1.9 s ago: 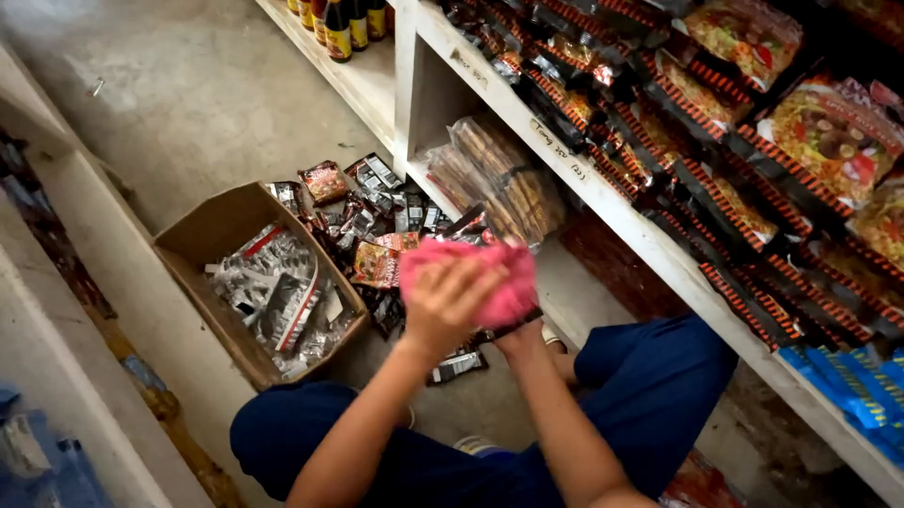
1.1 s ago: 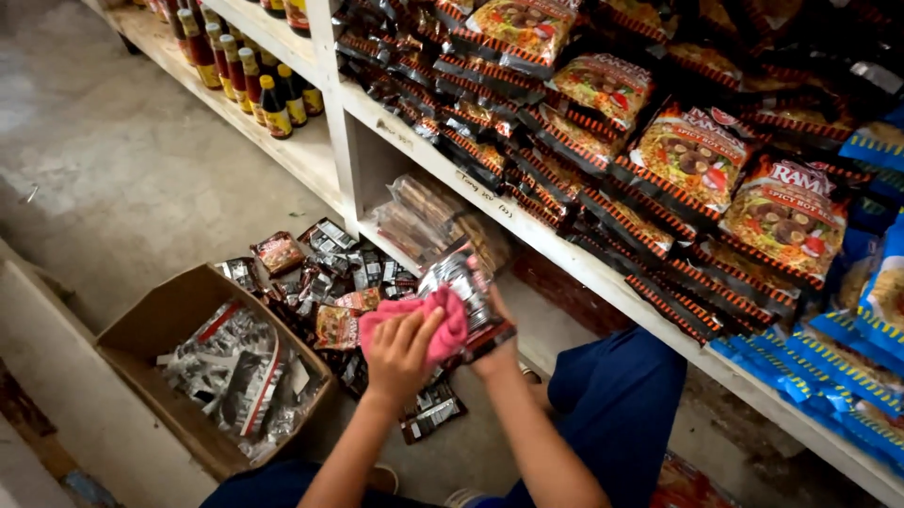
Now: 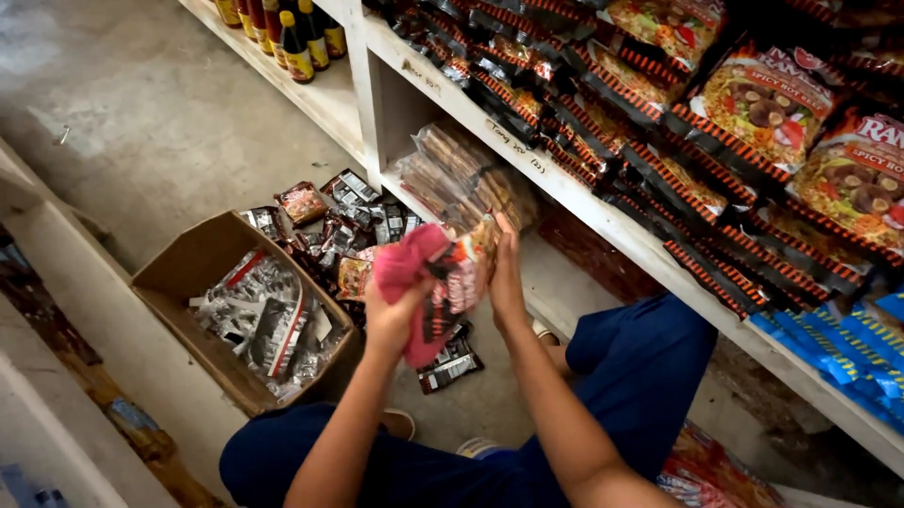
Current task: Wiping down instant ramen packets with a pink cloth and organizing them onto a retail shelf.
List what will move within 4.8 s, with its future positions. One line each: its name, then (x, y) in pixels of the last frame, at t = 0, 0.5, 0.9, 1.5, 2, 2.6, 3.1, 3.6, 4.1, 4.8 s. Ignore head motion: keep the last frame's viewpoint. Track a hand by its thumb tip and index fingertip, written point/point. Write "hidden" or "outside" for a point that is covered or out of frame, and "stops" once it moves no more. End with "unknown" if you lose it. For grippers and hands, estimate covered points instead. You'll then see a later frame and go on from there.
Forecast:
pink cloth: (412, 282) (373, 262) (362, 267) (371, 273) (444, 274) (451, 284) (426, 268) (413, 241) (401, 249) (396, 257)
Nissin ramen packet: (460, 275) (452, 264) (439, 271) (454, 285) (472, 250) (460, 248) (459, 267) (450, 275) (452, 277) (458, 280)
left hand: (431, 284)/(417, 257) (397, 257)/(381, 234) (385, 263)/(376, 237) (370, 253)/(368, 239) (460, 289)/(428, 256) (472, 296)/(466, 264) (436, 272)/(428, 248) (414, 256)/(405, 224) (412, 257)/(421, 233) (419, 272)/(425, 243)
right hand: (510, 236)/(498, 215) (479, 259)/(494, 223) (481, 258)/(497, 220) (466, 273)/(472, 232) (490, 248)/(466, 241) (494, 256)/(464, 259) (494, 252)/(457, 243) (484, 262)/(448, 254) stops

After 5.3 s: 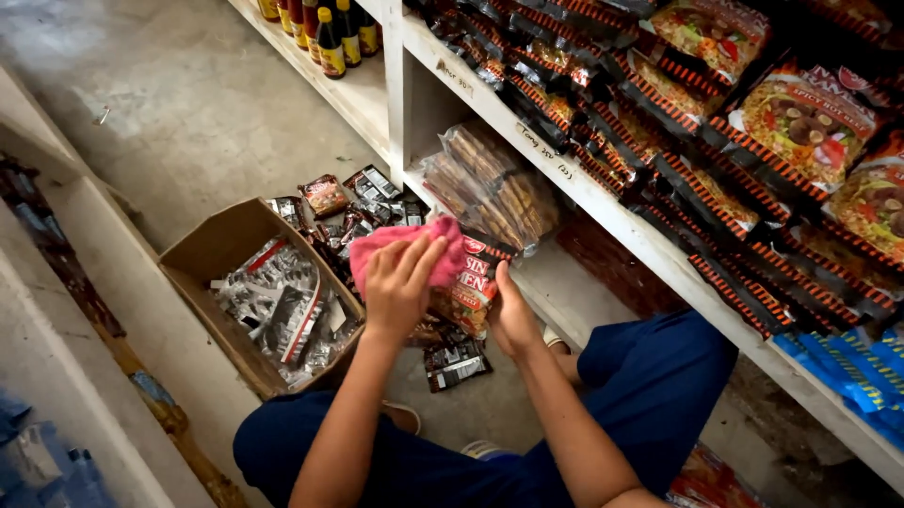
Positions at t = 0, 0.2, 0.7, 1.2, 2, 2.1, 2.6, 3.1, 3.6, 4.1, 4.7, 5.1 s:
pink cloth: (412, 251) (442, 275) (429, 268) (415, 261) (448, 283) (439, 268) (466, 287) (448, 277) (431, 256) (424, 243) (443, 258) (458, 283)
Nissin ramen packet: (470, 285) (472, 306) (475, 296) (467, 287) (474, 302) (476, 298) (477, 252) (474, 286) (470, 286) (463, 286) (474, 290) (477, 310)
left hand: (432, 265)/(444, 239) (465, 284)/(472, 262) (457, 271)/(457, 253) (437, 268)/(440, 238) (473, 285)/(477, 264) (466, 277)/(469, 254) (497, 299)/(504, 275) (474, 285)/(473, 261) (444, 268)/(435, 237) (432, 263)/(432, 237) (451, 270)/(441, 237) (481, 294)/(481, 264)

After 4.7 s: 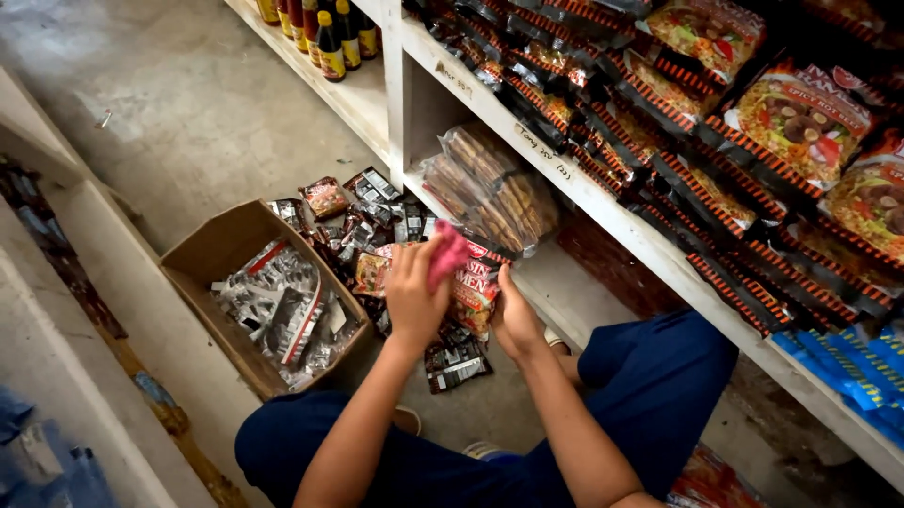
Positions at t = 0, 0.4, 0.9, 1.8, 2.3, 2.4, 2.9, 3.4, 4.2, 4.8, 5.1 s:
pink cloth: (442, 257) (457, 282) (454, 277) (413, 254) (429, 255) (414, 250) (451, 272) (470, 298) (444, 274) (443, 264) (457, 292)
Nissin ramen packet: (473, 289) (476, 310) (477, 308) (458, 294) (464, 294) (458, 292) (480, 269) (480, 251) (490, 257) (488, 263) (482, 257)
left hand: (450, 269)/(441, 236) (480, 292)/(480, 263) (476, 290)/(470, 261) (430, 262)/(426, 234) (443, 262)/(445, 241) (429, 260)/(429, 235) (467, 280)/(466, 256) (488, 311)/(496, 285) (460, 280)/(458, 262) (455, 275)/(451, 257) (470, 306)/(475, 282)
right hand: (506, 266)/(472, 259) (500, 268)/(468, 262) (499, 270)/(473, 260) (493, 271)/(455, 266) (496, 269)/(461, 264) (494, 270)/(455, 267) (510, 259)/(475, 248) (533, 248)/(480, 262) (536, 251)/(492, 235) (534, 257)/(493, 239) (526, 263)/(481, 253)

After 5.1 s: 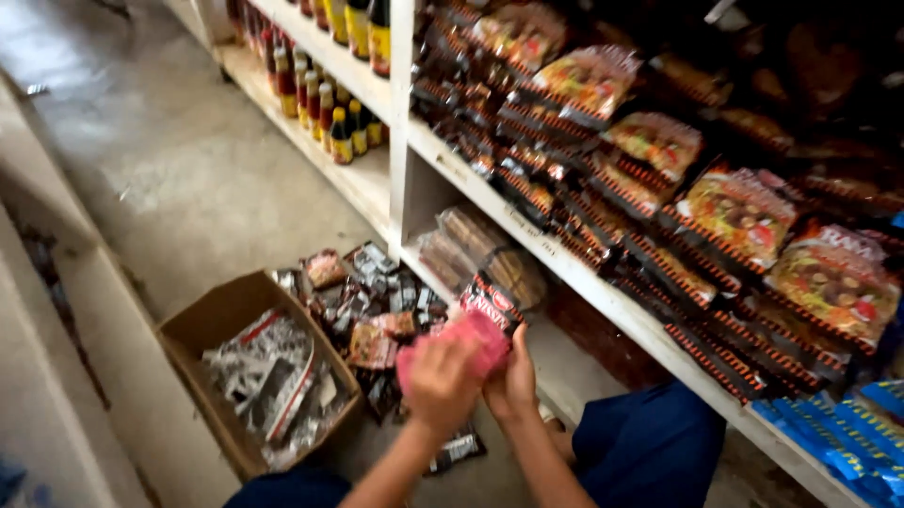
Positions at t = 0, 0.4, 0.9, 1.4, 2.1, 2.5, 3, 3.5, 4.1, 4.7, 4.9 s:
pink cloth: (459, 350) (432, 350) (457, 316) (477, 133) (493, 110) (488, 111) (347, 247) (347, 313) (399, 332) (343, 289) (259, 278)
Nissin ramen packet: (483, 319) (506, 290) (483, 220) (520, 36) (506, 25) (504, 24) (507, 19) (516, 5) hidden hidden hidden
left hand: (471, 365)/(476, 341) (435, 340)/(430, 322) (441, 264)/(454, 278) (486, 62)/(475, 100) (496, 38)/(495, 67) (478, 36)/(478, 51) (294, 213)/(318, 203) (321, 288)/(342, 279) (359, 309)/(385, 302) (321, 267)/(331, 271) (225, 275)/(231, 257)
right hand: (525, 326)/(482, 315) (561, 284)/(520, 266) (536, 171)/(528, 167) outside (519, 28)/(522, 5) (516, 28)/outside (514, 16)/outside (510, 12)/outside (396, 330)/(410, 295) (413, 311)/(410, 311) (411, 298)/(412, 293)

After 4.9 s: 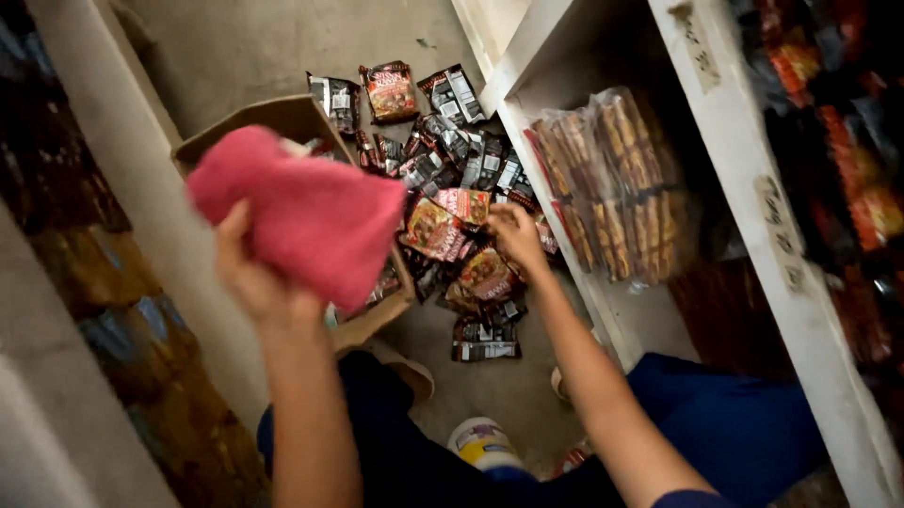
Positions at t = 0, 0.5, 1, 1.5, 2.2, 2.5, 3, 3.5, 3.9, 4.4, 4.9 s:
pink cloth: (299, 214) (284, 211) (346, 206) (447, 330) (459, 343) (489, 380) (487, 360) (506, 357) (459, 287) (585, 386) (614, 392)
Nissin ramen packet: hidden (438, 133) (485, 178) (538, 294) (559, 350) (561, 413) (606, 383) (583, 395) (625, 370) (542, 339) (604, 376)
left hand: (243, 211)/(253, 159) (224, 196)/(240, 162) (318, 184)/(312, 163) (493, 313)/(472, 286) (499, 333)/(491, 281) (533, 389)/(533, 334) (531, 360)/(516, 293) (555, 358)/(549, 319) (455, 251)/(444, 223) (602, 431)/(610, 389) (626, 418)/(628, 389)
right hand: (489, 216)/(490, 206) (463, 168)/(438, 121) (524, 180)/(510, 170) (591, 266)/(607, 240) (626, 360)/(629, 320) (623, 413)/(650, 341) (614, 389)/(627, 343) (633, 377)/(598, 338) (718, 379)/(659, 320) (600, 347)/(562, 322) (666, 382)/(650, 317)

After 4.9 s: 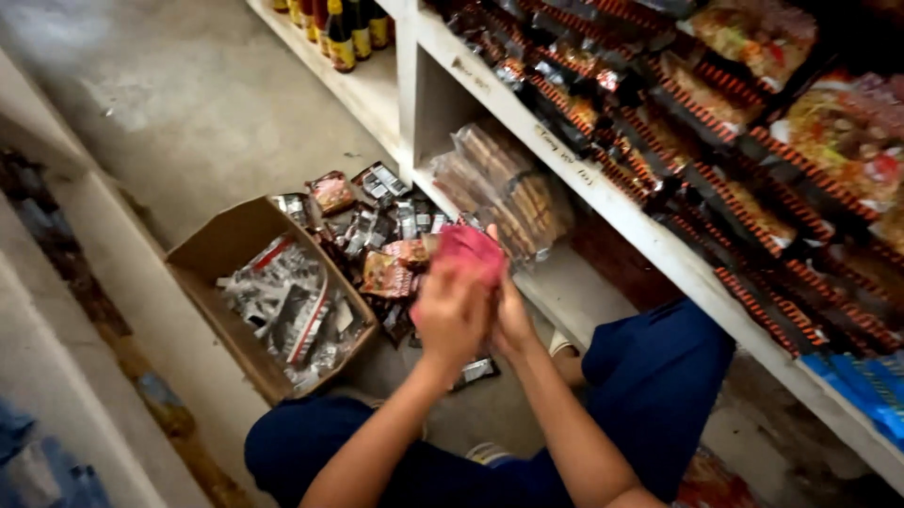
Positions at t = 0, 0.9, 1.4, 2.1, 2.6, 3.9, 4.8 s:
pink cloth: (463, 268) (429, 255) (455, 271) (420, 252) (457, 281) (430, 263) (429, 284)
Nissin ramen packet: (473, 275) (469, 277) (485, 265) (468, 285) (480, 268) (496, 265) (506, 254)
left hand: (479, 284)/(471, 263) (448, 261)/(441, 242) (487, 281)/(482, 267) (444, 272)/(443, 244) (483, 301)/(482, 274) (436, 272)/(427, 253) (419, 255)/(419, 244)
right hand: (505, 259)/(491, 229) (508, 260)/(485, 230) (522, 254)/(499, 226) (510, 258)/(482, 231) (522, 262)/(499, 235) (556, 256)/(520, 230) (571, 250)/(539, 227)

